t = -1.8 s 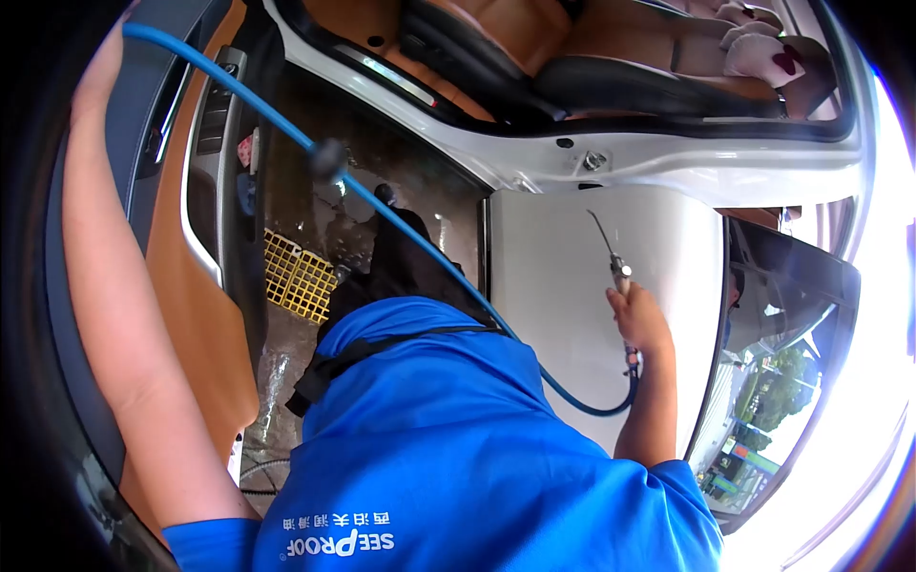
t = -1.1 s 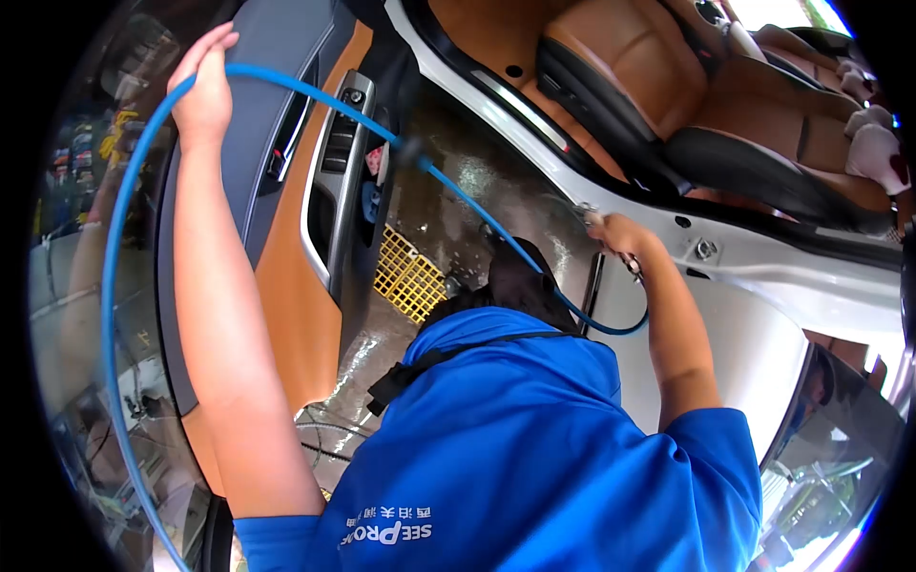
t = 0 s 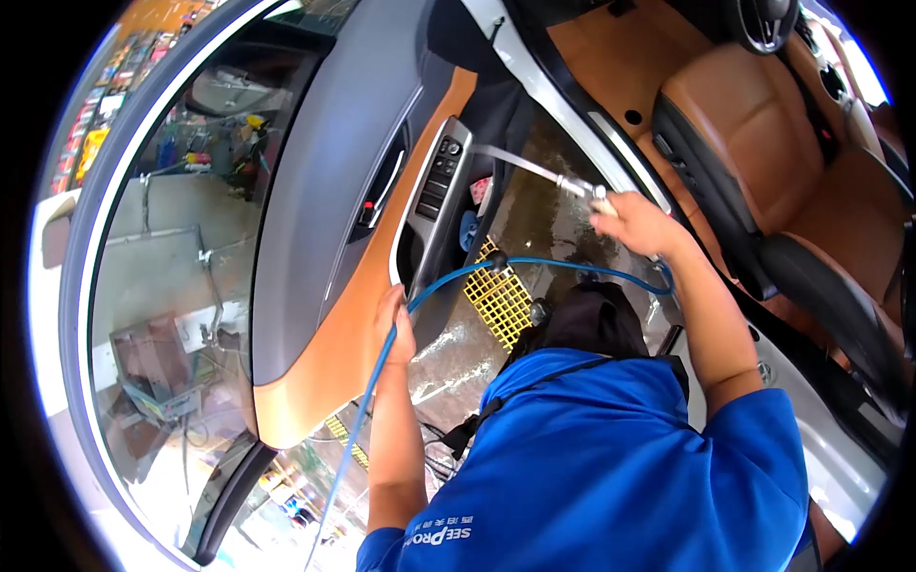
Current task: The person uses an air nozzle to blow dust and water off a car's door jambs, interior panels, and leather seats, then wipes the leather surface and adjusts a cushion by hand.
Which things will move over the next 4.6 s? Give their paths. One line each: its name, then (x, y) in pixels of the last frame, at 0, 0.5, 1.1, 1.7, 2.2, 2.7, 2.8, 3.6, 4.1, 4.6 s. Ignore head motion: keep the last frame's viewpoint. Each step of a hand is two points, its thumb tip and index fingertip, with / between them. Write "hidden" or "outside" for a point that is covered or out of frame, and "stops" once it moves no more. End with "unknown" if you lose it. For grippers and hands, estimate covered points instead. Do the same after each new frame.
metal air blow gun: (590, 194) (621, 112) (556, 193) (580, 217) (580, 220) (573, 229) (572, 231) (569, 250) (583, 46) (582, 64)
blue air hose: (447, 277) (411, 299) (418, 302) (440, 304) (424, 285) (435, 303) (433, 306) (420, 300) (389, 296) (365, 331)
car front door with tan and gray panel: (351, 229) (351, 229) (351, 229) (347, 252) (356, 251) (360, 260) (358, 260) (350, 252) (335, 217) (332, 217)
small black rubber liner: (406, 269) (351, 298) (385, 284) (401, 262) hidden hidden hidden hidden hidden hidden
left hand: (405, 311)/(404, 291) (359, 308)/(363, 299) (388, 293)/(379, 279) (437, 274)/(405, 259) (429, 260)/(407, 254) (440, 272)/(413, 251) (436, 272)/(408, 251) (424, 278)/(400, 253) (283, 349)/(256, 336) (283, 358)/(255, 346)
right hand: (594, 218)/(604, 217) (610, 153)/(606, 161) (559, 225)/(572, 220) (581, 253)/(587, 250) (581, 260)/(586, 258) (575, 268)/(577, 266) (574, 270)/(577, 268) (580, 272)/(588, 259) (585, 73)/(601, 70) (600, 88)/(566, 91)

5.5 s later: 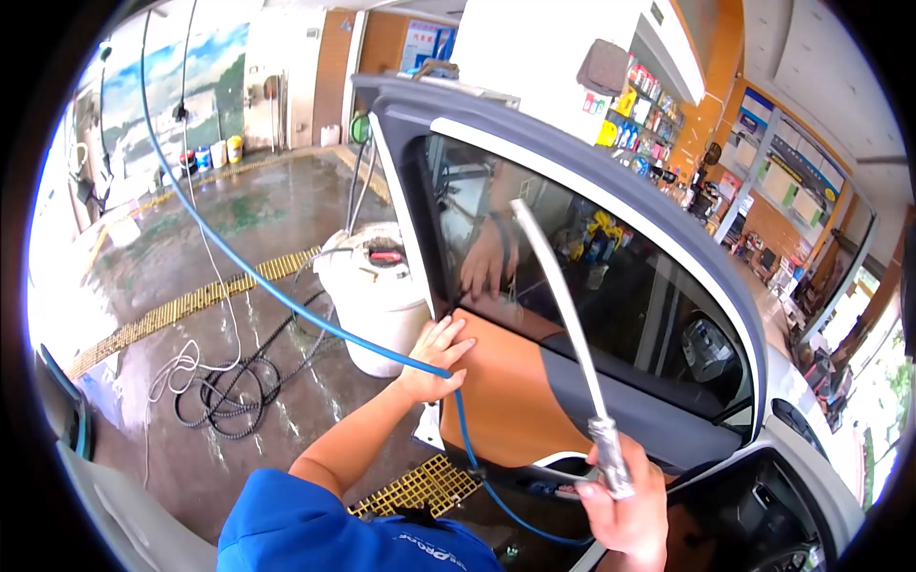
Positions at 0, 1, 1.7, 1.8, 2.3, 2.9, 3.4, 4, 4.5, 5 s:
metal air blow gun: (608, 450) (416, 424) (433, 480) (441, 486) (515, 521) (607, 543) (619, 526) (555, 517) (478, 490) (442, 479)
blue air hose: (408, 360) (308, 404) (313, 411) (318, 409) (450, 452) (598, 489) (579, 489) (570, 485) (577, 482) (403, 406)
car front door with tan and gray panel: (580, 365) (576, 397) (576, 397) (576, 397) (576, 397) (616, 409) (624, 396) (615, 406) (581, 415) (555, 406)
left hand: (465, 373)/(473, 340) (320, 404)/(327, 397) (328, 409)/(336, 405) (333, 408)/(342, 404) (417, 401)/(433, 396) (644, 432)/(648, 423) (640, 441)/(649, 431) (640, 444)/(648, 432) (632, 435)/(643, 434) (400, 368)/(411, 370)
right hand: (577, 487)/(601, 445) (407, 439)/(427, 445) (427, 485)/(440, 494) (435, 491)/(447, 501) (508, 522)/(507, 531) (604, 542)/(593, 548) (613, 529)/(607, 530) (546, 524)/(541, 521) (464, 493)/(461, 491) (431, 484)/(428, 484)

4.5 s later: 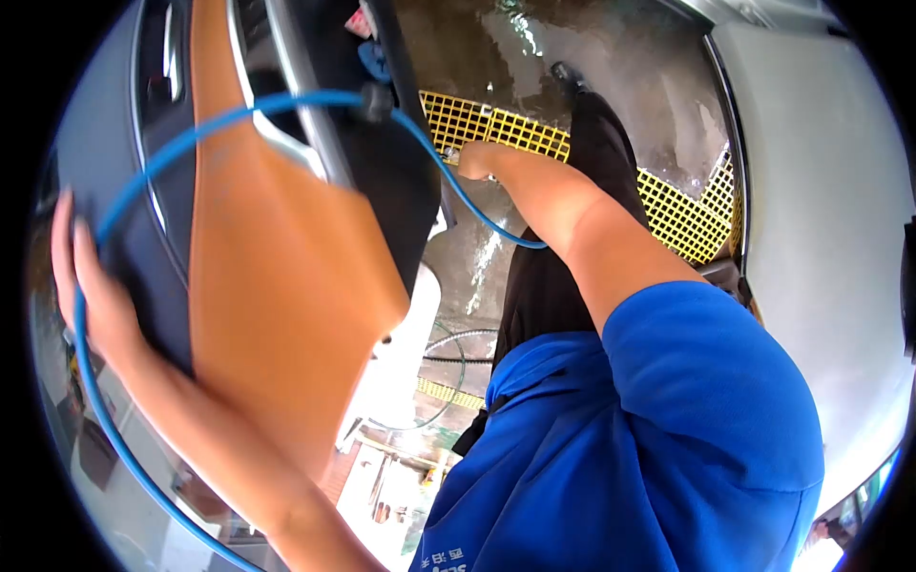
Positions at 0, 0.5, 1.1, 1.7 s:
metal air blow gun: (452, 154) (473, 231) (485, 319) (521, 360)
blue air hose: (272, 104) (423, 426) (359, 408) (399, 472)
car front door with tan and gray panel: (200, 200) (217, 291) (204, 317) (223, 329)
left hand: (78, 236)/(71, 201) (393, 479)/(383, 471) (311, 488)/(312, 485) (347, 514)/(347, 498)
right hand: (472, 172)/(473, 174) (491, 243)/(494, 237) (515, 330)/(516, 318) (545, 373)/(546, 358)

